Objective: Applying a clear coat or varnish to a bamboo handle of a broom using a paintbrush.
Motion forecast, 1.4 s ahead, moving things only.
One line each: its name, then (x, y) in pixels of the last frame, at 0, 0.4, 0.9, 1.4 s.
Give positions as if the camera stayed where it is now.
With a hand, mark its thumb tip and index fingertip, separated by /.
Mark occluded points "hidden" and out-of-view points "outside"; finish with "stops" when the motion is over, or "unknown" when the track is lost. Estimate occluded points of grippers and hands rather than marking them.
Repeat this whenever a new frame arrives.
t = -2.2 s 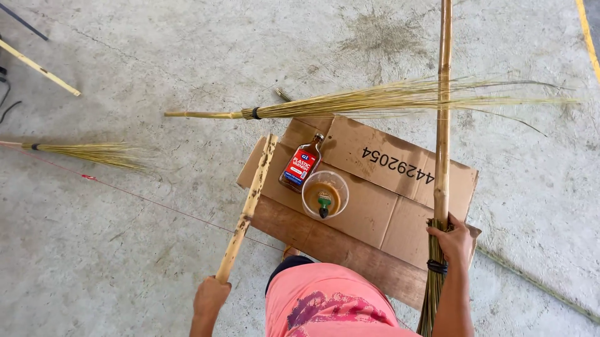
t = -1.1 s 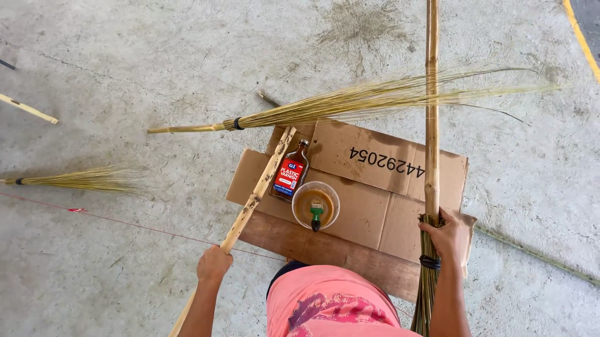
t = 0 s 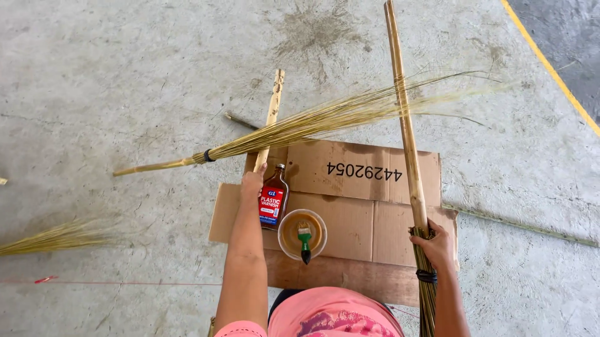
broom with pale spotted handle: (246, 239) (246, 241) (240, 266) (246, 239)
left hand: (266, 162)/(258, 182) (273, 168)/(259, 177) (237, 278)/(214, 271) (249, 252)/(238, 247)

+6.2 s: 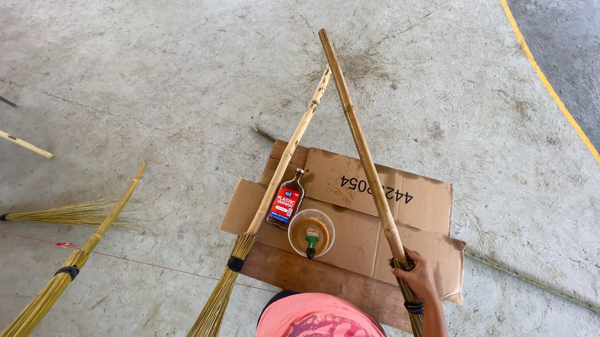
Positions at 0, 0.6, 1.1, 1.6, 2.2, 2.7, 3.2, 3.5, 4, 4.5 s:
broom with thick brown bamboo handle: (387, 223) (395, 224) (401, 215) (412, 224) (410, 218) (408, 221) (411, 208) (409, 204) (408, 200) (406, 197)
green-handled paintbrush: (312, 241) (312, 241) (312, 241) (314, 229) (317, 216) (320, 215) (317, 205) (305, 198) (304, 192) (306, 192)
right hand: (393, 271)/(402, 249) (396, 271)/(406, 249) (401, 260)/(410, 241) (409, 272)/(420, 252) (406, 265)/(417, 244) (403, 267)/(407, 254) (398, 254)/(409, 234) (398, 247)/(405, 229) (401, 238)/(405, 223) (398, 235)/(400, 218)

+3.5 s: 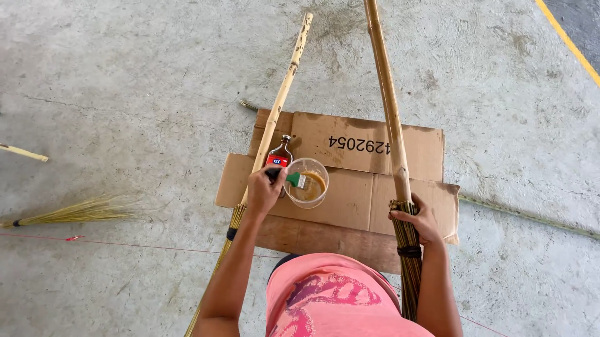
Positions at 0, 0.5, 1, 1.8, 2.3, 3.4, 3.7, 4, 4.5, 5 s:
broom with thick brown bamboo handle: (400, 168) (399, 164) (396, 161) (379, 149) (382, 157) (379, 166) stops
green-handled paintbrush: (291, 178) (287, 173) (290, 173) (298, 184) (281, 173) (341, 164) (338, 159) (345, 166) stops
left hand: (287, 168)/(285, 170) (280, 164)/(279, 166) (286, 169)/(280, 168) (301, 176)/(292, 178) (264, 167)/(268, 171) (330, 168)/(331, 164) (329, 165)/(329, 160) (336, 171)/(335, 167) stops
right hand: (394, 213)/(400, 194) (395, 204)/(399, 188) (391, 201)/(393, 184) (378, 188)/(376, 172) (378, 185)/(378, 179) (378, 187)/(379, 177) (380, 186)/(379, 179) (382, 185)/(378, 182) (374, 192)/(377, 181) (382, 187)/(378, 183)

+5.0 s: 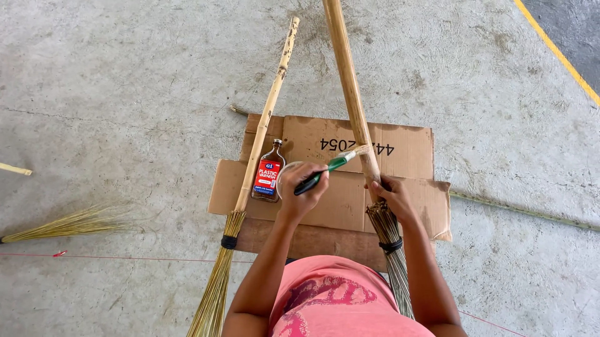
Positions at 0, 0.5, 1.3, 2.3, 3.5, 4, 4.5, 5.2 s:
green-handled paintbrush: (333, 166) (335, 171) (328, 162) (339, 169) (336, 159) (320, 151) (328, 153) (344, 171)
left hand: (327, 174)/(326, 170) (328, 179)/(329, 175) (325, 173)/(324, 170) (334, 182)/(332, 177) (336, 176)/(335, 168) (313, 159)/(311, 152) (330, 167)/(324, 162) (341, 187)/(339, 180)
right hand: (374, 184)/(370, 180) (367, 192)/(371, 180) (375, 173)/(376, 172) (368, 177)/(379, 166) (370, 171)/(369, 160) (373, 168)/(366, 162) (376, 169)/(366, 163) (381, 171)/(362, 172)

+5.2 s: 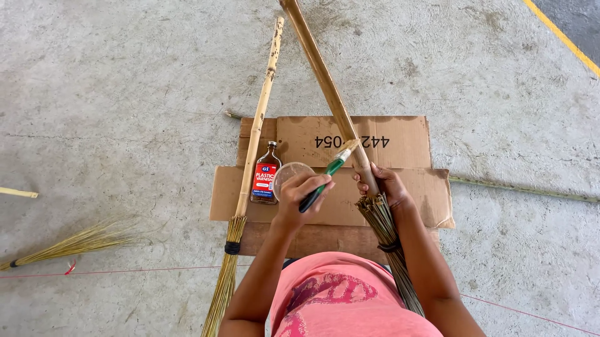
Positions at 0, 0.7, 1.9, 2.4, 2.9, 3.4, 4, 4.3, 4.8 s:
broom with thick brown bamboo handle: (361, 161) (363, 160) (363, 161) (361, 158) (367, 144) (356, 140) (380, 143) (381, 143) (370, 142)
green-handled paintbrush: (333, 168) (329, 169) (317, 164) (322, 161) (342, 151) (339, 147) (289, 180) (296, 180) (281, 172)
left hand: (331, 184)/(328, 177) (326, 187)/(324, 181) (318, 178)/(317, 172) (323, 176)/(318, 168) (365, 164)/(351, 162) (364, 164)/(349, 162) (295, 183)/(293, 177) (298, 184)/(294, 182) (283, 175)/(282, 169)
right hand: (374, 163)/(356, 166) (370, 170)/(362, 168) (372, 168)/(361, 165) (364, 166)/(358, 163) (368, 152)/(361, 145) (364, 221)/(384, 190) (379, 208)/(387, 205) (378, 209)/(387, 205) (378, 209)/(388, 191)

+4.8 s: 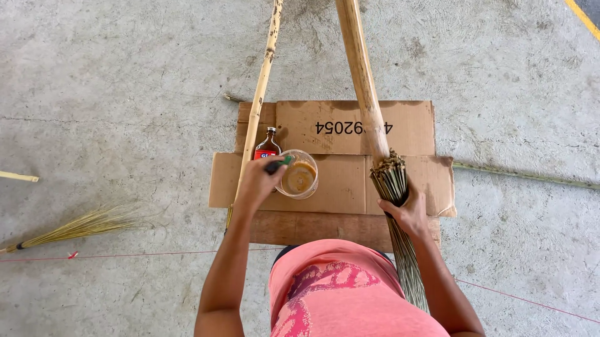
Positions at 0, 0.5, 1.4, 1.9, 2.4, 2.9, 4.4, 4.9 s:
broom with thick brown bamboo handle: (375, 133) (355, 135) (357, 137) (356, 138) (357, 140) (368, 135) stops
green-handled paintbrush: (282, 163) (262, 156) (311, 153) (305, 151) (300, 155) (304, 149) (320, 145) (325, 144)
left hand: (285, 166)/(284, 160) (240, 158)/(249, 156) (307, 168)/(307, 158) (301, 166)/(301, 156) (297, 171)/(297, 163) (299, 167)/(298, 157) (318, 162)/(319, 153) (324, 163)/(327, 154)
right hand: (381, 201)/(392, 183) (368, 204)/(379, 183) (371, 206)/(382, 189) (374, 208)/(378, 183) (375, 211)/(379, 183) (391, 206)/(396, 179) (383, 200)/(381, 179) (371, 198)/(379, 180)

